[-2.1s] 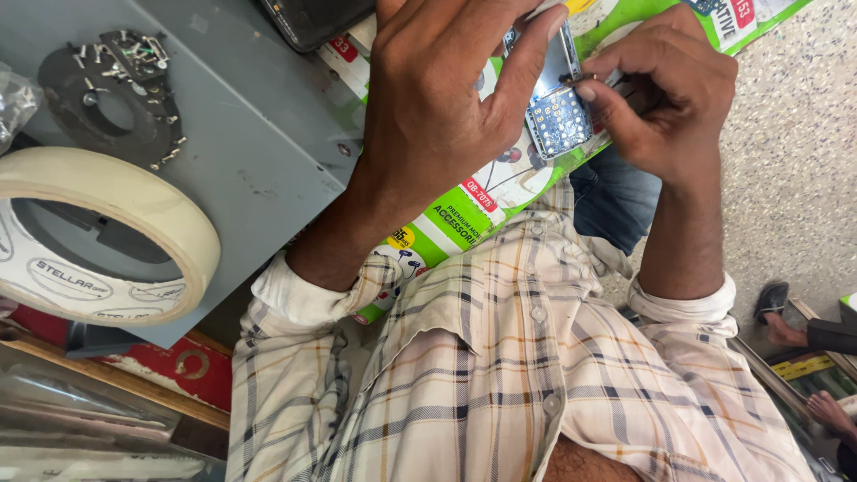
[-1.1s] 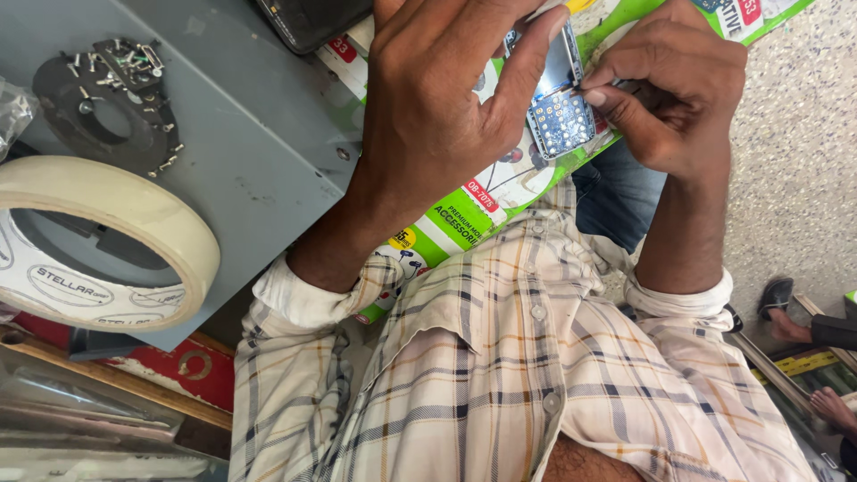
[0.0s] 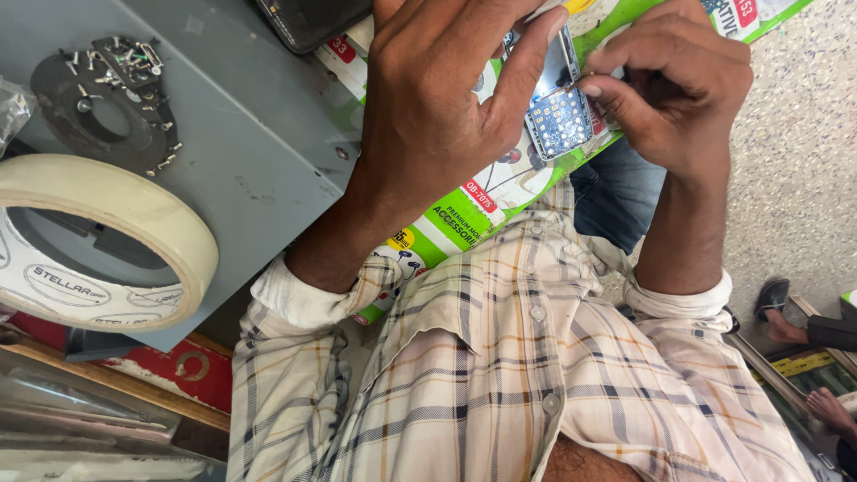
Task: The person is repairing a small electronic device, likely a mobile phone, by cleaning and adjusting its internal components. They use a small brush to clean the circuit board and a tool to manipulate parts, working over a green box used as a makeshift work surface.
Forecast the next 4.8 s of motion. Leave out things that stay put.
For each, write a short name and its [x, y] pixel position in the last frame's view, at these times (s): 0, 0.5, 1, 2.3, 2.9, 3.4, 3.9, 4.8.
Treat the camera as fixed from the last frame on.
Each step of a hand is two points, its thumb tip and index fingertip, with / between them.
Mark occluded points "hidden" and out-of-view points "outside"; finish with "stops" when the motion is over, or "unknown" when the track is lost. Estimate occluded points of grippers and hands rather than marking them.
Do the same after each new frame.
white keypad dome sticker sheet: [545, 8] outside outside outside outside outside outside outside
small piece of amber tape: [572, 83] [577, 89] [575, 89] [572, 92] [571, 94] [587, 100] [601, 105] [600, 110]
left hand: [552, 19]/outside [580, 10]/outside [586, 13]/outside [582, 15]/outside [580, 14]/outside [575, 8]/outside outside outside
right hand: [587, 84]/[603, 64] [593, 85]/[607, 73] [593, 88]/[606, 75] [591, 89]/[598, 77] [590, 87]/[598, 77] [616, 69]/[633, 69] [615, 118]/[622, 114] [604, 120]/[614, 119]

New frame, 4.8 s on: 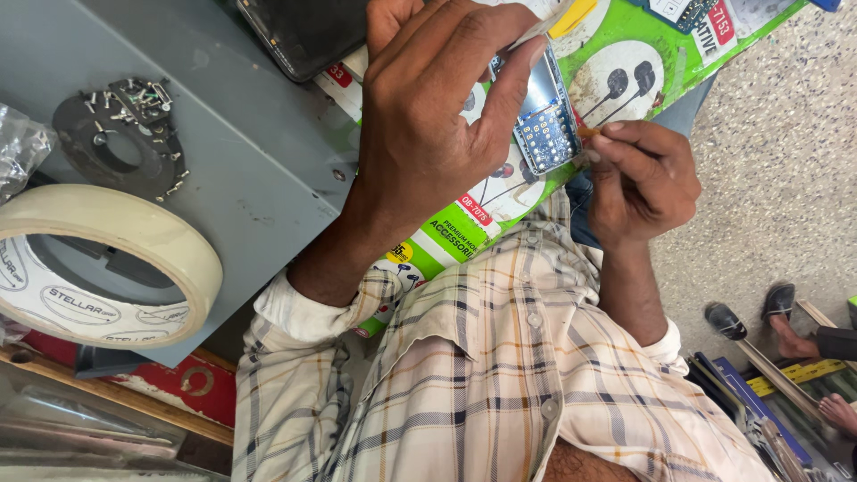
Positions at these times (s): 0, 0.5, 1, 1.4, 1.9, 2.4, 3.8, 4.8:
white keypad dome sticker sheet: [542, 23] [540, 24] [535, 24] [536, 24] [537, 23] [533, 25] [582, 13] [621, 57]
small piece of amber tape: [588, 131] [580, 138] [564, 134] [560, 133] [559, 132] [557, 131] hidden hidden
left hand: [538, 39]/[525, 31] [532, 44]/[523, 32] [528, 44]/[518, 31] [530, 43]/[517, 28] [528, 43]/[518, 30] [528, 42]/[517, 31] [566, 67]/[538, 58] [608, 97]/[615, 70]
right hand: [592, 140]/[601, 140] [583, 141]/[605, 144] [565, 140]/[585, 139] [564, 139]/[581, 139] [562, 139]/[580, 138] [563, 138]/[578, 138] [655, 63]/[675, 57] [613, 72]/[653, 72]

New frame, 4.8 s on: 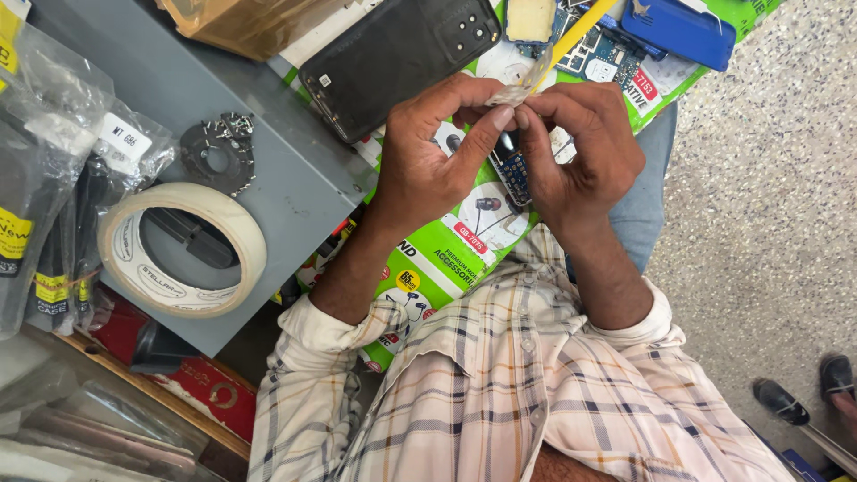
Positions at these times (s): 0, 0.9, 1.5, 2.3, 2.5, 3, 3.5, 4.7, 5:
white keypad dome sticker sheet: [514, 91] [529, 101] [522, 89] [516, 84] [517, 84] [516, 85] [514, 86] [495, 81] [498, 80]
left hand: [507, 113]/[510, 98] [508, 123]/[513, 109] [500, 116]/[494, 94] [496, 112]/[487, 91] [496, 112]/[486, 91] [495, 114]/[485, 95] [497, 114]/[488, 99] [456, 104]/[463, 72] [449, 103]/[461, 70]
right hand: [521, 104]/[538, 98] [553, 110]/[547, 112] [598, 83]/[578, 105] [614, 90]/[595, 96] [612, 93]/[590, 100] [591, 111]/[586, 109] [601, 120]/[603, 121] [549, 168]/[556, 165] [517, 172]/[524, 166]

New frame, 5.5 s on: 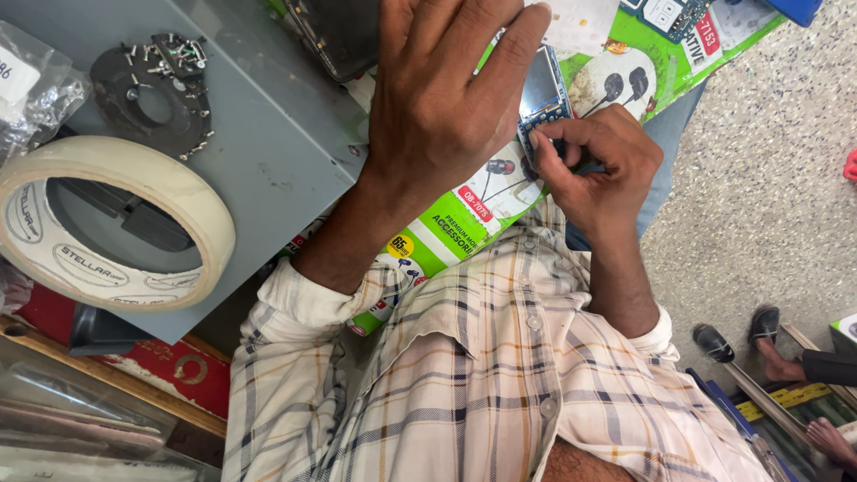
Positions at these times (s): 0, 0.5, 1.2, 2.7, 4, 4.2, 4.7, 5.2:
right hand: [538, 136]/[548, 129] [540, 132]/[549, 124] [551, 130]/[561, 127] [576, 137]/[575, 128] [565, 156]/[560, 131] [616, 137]/[610, 124] [555, 152]/[551, 130] [545, 143]/[551, 135]

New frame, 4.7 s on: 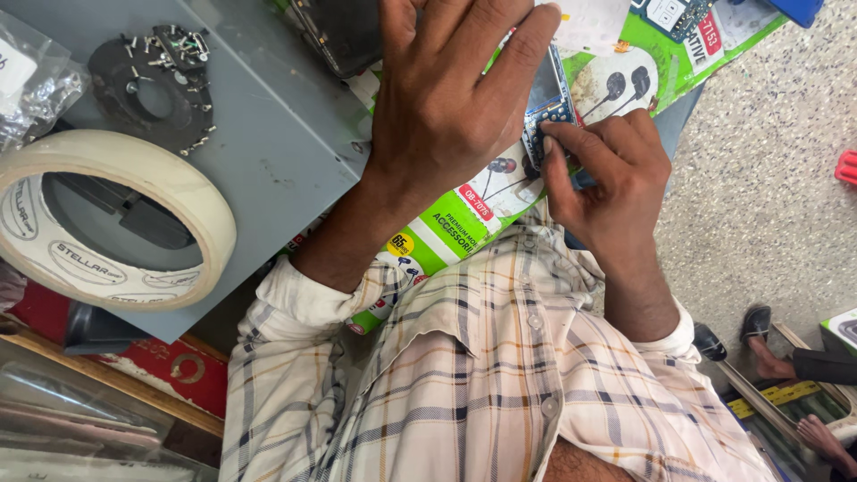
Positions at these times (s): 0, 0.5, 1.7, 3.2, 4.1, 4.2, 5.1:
white keypad dome sticker sheet: [592, 23] [588, 23] [586, 23] [580, 26] [573, 29] [574, 28] [581, 30]
left hand: [504, 50]/[545, 1] [501, 50]/[540, 1] [497, 54]/[536, 2] [496, 52]/[533, 1] [489, 54]/[526, 3] [490, 56]/[526, 2] [498, 53]/[532, 7]
right hand: [553, 147]/[550, 125] [543, 138]/[551, 130] [553, 131]/[567, 132] [562, 123]/[570, 126] [577, 123]/[581, 118] [572, 128]/[572, 115] [608, 129]/[601, 121]

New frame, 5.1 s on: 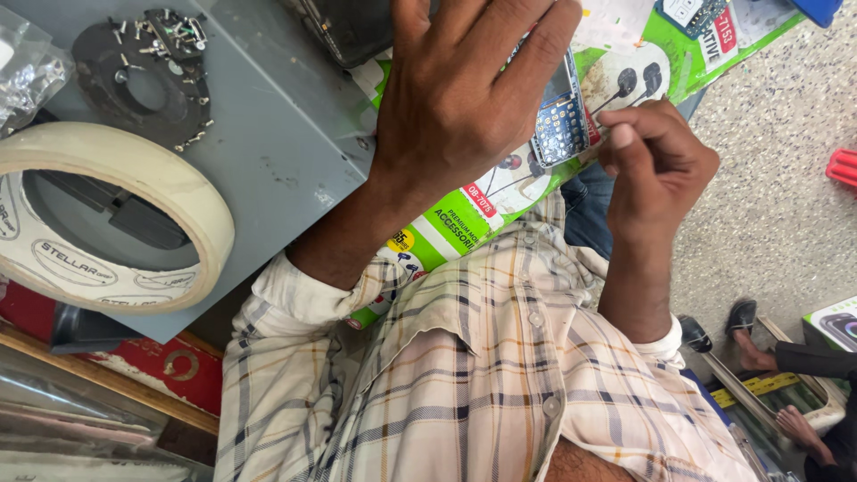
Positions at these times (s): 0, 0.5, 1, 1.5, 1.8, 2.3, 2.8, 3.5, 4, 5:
right hand: [620, 126]/[613, 117] [680, 104]/[677, 103] [654, 73]/[661, 74] [666, 65]/[660, 64] [692, 62]/[664, 63] [672, 71]/[663, 63] [646, 87]/[650, 73] [636, 88]/[649, 63] [632, 96]/[642, 82] [642, 91]/[646, 71]

